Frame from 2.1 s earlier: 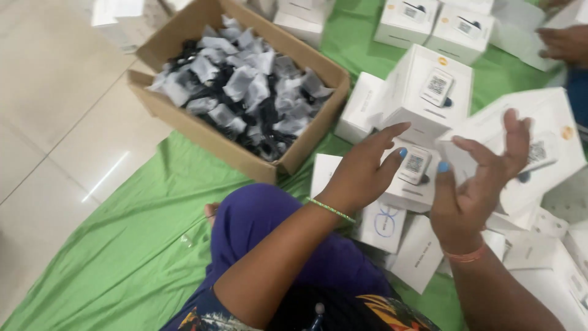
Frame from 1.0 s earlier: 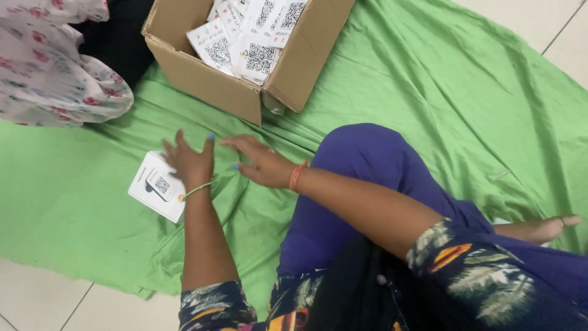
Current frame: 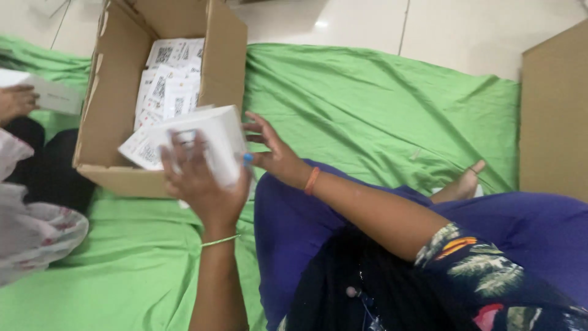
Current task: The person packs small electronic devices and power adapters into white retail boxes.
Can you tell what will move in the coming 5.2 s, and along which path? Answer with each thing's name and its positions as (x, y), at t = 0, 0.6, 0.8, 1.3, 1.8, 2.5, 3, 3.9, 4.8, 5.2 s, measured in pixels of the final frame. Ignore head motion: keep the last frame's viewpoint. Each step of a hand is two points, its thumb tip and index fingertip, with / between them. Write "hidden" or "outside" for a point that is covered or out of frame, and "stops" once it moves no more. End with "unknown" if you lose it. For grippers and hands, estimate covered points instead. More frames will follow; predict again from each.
white JioVoiceBox retail box: (202, 150) (448, 47) (421, 54) (392, 86) (389, 95) (394, 88) (391, 84) (397, 82) (418, 64) (425, 53)
left hand: (242, 164)/(198, 133) (385, 109)/(360, 83) (379, 98)/(352, 85) (351, 112)/(339, 96) (349, 120)/(327, 103) (362, 105)/(343, 102) (362, 102)/(343, 100) (364, 107)/(337, 96) (381, 124)/(380, 77) (373, 85)/(370, 70)
right hand: (245, 158)/(248, 113) (451, 68)/(469, 70) (409, 93)/(431, 87) (402, 120)/(402, 118) (397, 120)/(406, 107) (405, 107)/(405, 112) (402, 111)/(408, 117) (422, 102)/(426, 96) (449, 68)/(448, 73) (435, 67)/(463, 38)

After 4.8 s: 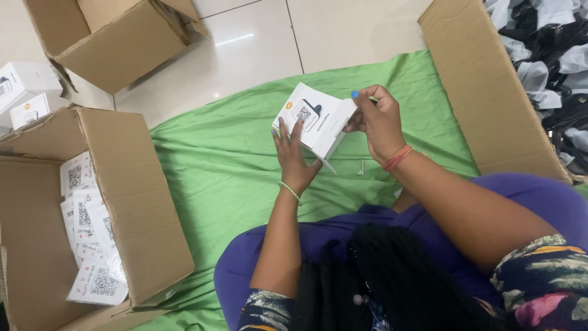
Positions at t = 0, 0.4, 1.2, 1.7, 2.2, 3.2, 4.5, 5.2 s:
white JioVoiceBox retail box: (312, 121) (307, 128) (305, 129) (307, 128) (304, 122) (301, 125) (356, 130) (356, 130)
left hand: (322, 158)/(298, 118) (292, 133)/(284, 118) (282, 128)/(274, 114) (284, 129)/(276, 116) (287, 128)/(273, 115) (284, 130)/(270, 115) (406, 43)/(399, 17) (441, 62)/(443, 30)
right hand: (357, 94)/(359, 98) (335, 112)/(350, 72) (319, 176)/(314, 158) (318, 156)/(309, 134) (297, 146)/(291, 125) (315, 156)/(303, 134) (491, 22)/(489, 16) (497, 7)/outside

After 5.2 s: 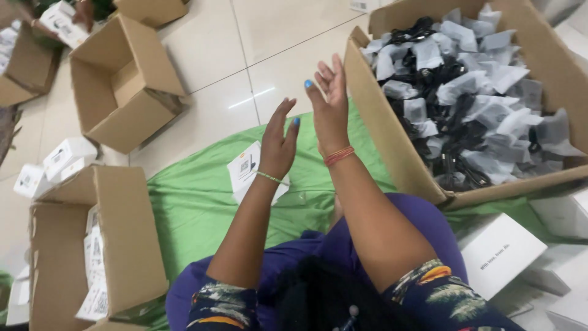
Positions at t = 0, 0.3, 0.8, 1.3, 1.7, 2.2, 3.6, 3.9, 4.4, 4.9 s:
white JioVoiceBox retail box: (253, 173) (253, 181) (256, 189) (235, 187) (236, 183) (240, 186) (238, 174) (216, 159) (558, 155) outside
left hand: (296, 121)/(292, 100) (236, 191)/(225, 176) (262, 216)/(243, 193) (223, 195)/(216, 183) (215, 192)/(214, 184) (217, 199)/(219, 185) (234, 193)/(223, 184) (216, 191)/(203, 175) (468, 198)/(455, 125) outside
right hand: (319, 83)/(347, 58) (258, 173)/(254, 144) (290, 215)/(264, 184) (254, 181)/(253, 168) (257, 179)/(258, 166) (259, 190)/(259, 168) (253, 189)/(265, 164) (239, 167)/(248, 139) outside outside

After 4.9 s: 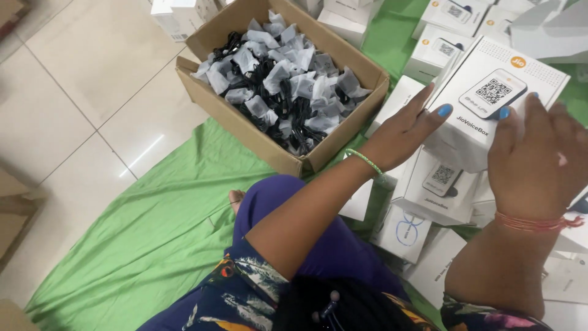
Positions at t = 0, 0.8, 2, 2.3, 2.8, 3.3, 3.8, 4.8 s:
white JioVoiceBox retail box: hidden hidden outside outside outside outside (171, 211) (172, 225)
left hand: (446, 112)/(428, 87) (212, 142)/(212, 118) outside outside outside outside (144, 249)/(117, 247) (194, 253)/(166, 235)
right hand: (512, 126)/(539, 106) (221, 170)/(204, 136) outside outside outside outside (189, 204)/(197, 200) (196, 228)/(211, 233)

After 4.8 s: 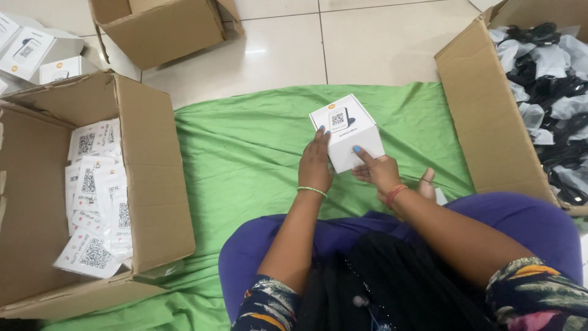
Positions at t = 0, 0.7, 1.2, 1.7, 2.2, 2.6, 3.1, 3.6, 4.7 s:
white JioVoiceBox retail box: (347, 131) (340, 131) (340, 137) (336, 142) (338, 141) (338, 139) (337, 139) (344, 133) (421, 126)
wrapped power adapter with black cable: hidden hidden hidden hidden hidden hidden hidden (378, 150) outside
left hand: (329, 167)/(328, 134) (325, 146)/(324, 135) (320, 138)/(317, 124) (325, 151)/(325, 135) (328, 154)/(327, 138) (330, 155)/(329, 137) (330, 155)/(330, 136) (335, 153)/(332, 128) outside
right hand: (357, 149)/(356, 163) (348, 163)/(335, 144) (348, 173)/(336, 155) (340, 164)/(333, 155) (326, 161)/(327, 141) (323, 170)/(326, 141) (326, 165)/(330, 149) (371, 167)/(360, 145) outside

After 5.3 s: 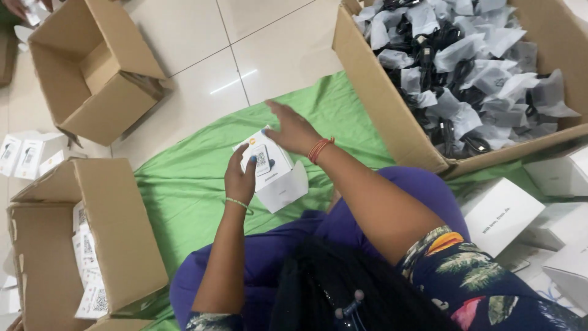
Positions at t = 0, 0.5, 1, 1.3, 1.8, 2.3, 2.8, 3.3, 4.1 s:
white JioVoiceBox retail box: (268, 165) (262, 166) (238, 164) (237, 160) (238, 160) (245, 159) (245, 165) (252, 168) (236, 154)
left hand: (254, 158)/(246, 144) (262, 188)/(256, 173) (228, 175)/(228, 168) (220, 175)/(224, 167) (222, 175)/(224, 165) (234, 176)/(225, 169) (229, 181)/(232, 171) (251, 181)/(242, 175) (229, 175)/(224, 167)
right hand: (265, 132)/(267, 100) (287, 187)/(284, 146) (259, 157)/(261, 139) (260, 151)/(266, 138) (264, 162)/(261, 135) (270, 162)/(254, 144) (284, 170)/(266, 161) (275, 192)/(271, 161) (251, 156)/(265, 140)

